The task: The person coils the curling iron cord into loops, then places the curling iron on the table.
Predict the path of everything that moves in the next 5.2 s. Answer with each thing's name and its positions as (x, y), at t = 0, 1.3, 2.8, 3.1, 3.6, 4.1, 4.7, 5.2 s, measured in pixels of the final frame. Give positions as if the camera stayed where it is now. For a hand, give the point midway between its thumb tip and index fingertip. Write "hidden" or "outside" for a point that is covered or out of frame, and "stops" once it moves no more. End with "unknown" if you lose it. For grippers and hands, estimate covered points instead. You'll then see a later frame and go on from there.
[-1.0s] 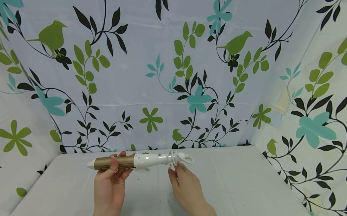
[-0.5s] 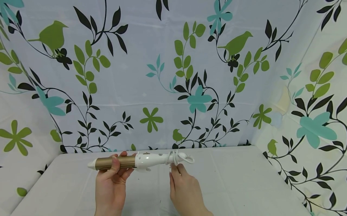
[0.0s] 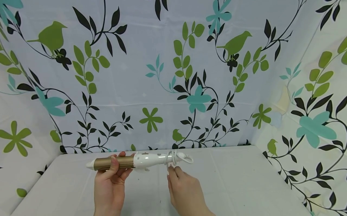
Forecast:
white and gold curling iron with cord: (138, 160) (135, 159) (140, 163) (142, 163) (147, 169) (147, 169) (146, 169) (142, 167)
left hand: (112, 156) (110, 156) (116, 156) (118, 156) (123, 156) (122, 156) (119, 156) (115, 155)
right hand: (166, 173) (167, 175) (174, 173) (177, 171) (182, 167) (184, 159) (182, 159) (179, 158)

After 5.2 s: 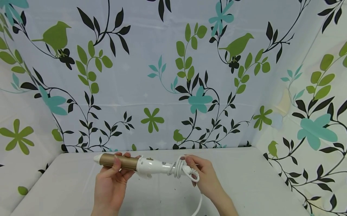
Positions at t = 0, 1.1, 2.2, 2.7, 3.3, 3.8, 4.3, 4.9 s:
white and gold curling iron with cord: (144, 166) (141, 162) (136, 159) (135, 159) (134, 158) (134, 158) (142, 158) (141, 159)
left hand: (116, 154) (113, 154) (109, 154) (108, 154) (107, 154) (108, 154) (116, 154) (115, 154)
right hand: (180, 158) (172, 174) (165, 183) (160, 188) (157, 189) (157, 191) (156, 190) (167, 177)

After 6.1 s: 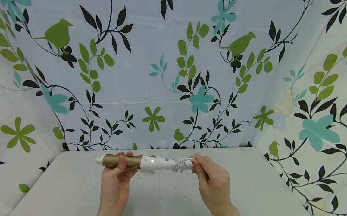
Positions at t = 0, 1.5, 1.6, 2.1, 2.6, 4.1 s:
white and gold curling iron with cord: (146, 163) (148, 162) (148, 161) (145, 158) (146, 158) (140, 155)
right hand: (189, 161) (184, 154) (182, 154) (176, 165) (169, 171) (162, 188)

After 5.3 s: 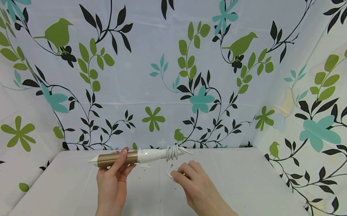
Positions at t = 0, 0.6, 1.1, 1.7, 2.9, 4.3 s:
white and gold curling iron with cord: (142, 156) (146, 157) (151, 160) (153, 161) (153, 163) (152, 161)
left hand: (119, 151) (124, 151) (129, 153) (130, 153) (129, 153) (127, 153)
right hand: (172, 177) (176, 172) (179, 164) (180, 149) (179, 152) (170, 167)

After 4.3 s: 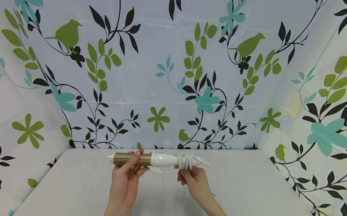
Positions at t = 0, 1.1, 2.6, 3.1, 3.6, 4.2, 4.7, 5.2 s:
left hand: (133, 152) (130, 152) (135, 152) (137, 153) (137, 153) (137, 154) (137, 155) (140, 156)
right hand: (175, 167) (183, 174) (186, 169) (180, 163) (181, 152) (181, 150) (182, 150) (183, 151)

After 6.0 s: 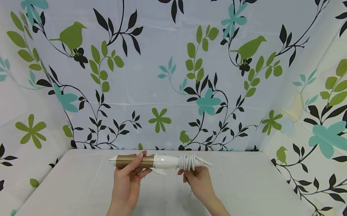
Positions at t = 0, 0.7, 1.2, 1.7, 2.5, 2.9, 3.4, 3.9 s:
right hand: (179, 167) (173, 174) (180, 178) (181, 177) (178, 175) (179, 176) (178, 172) (184, 171)

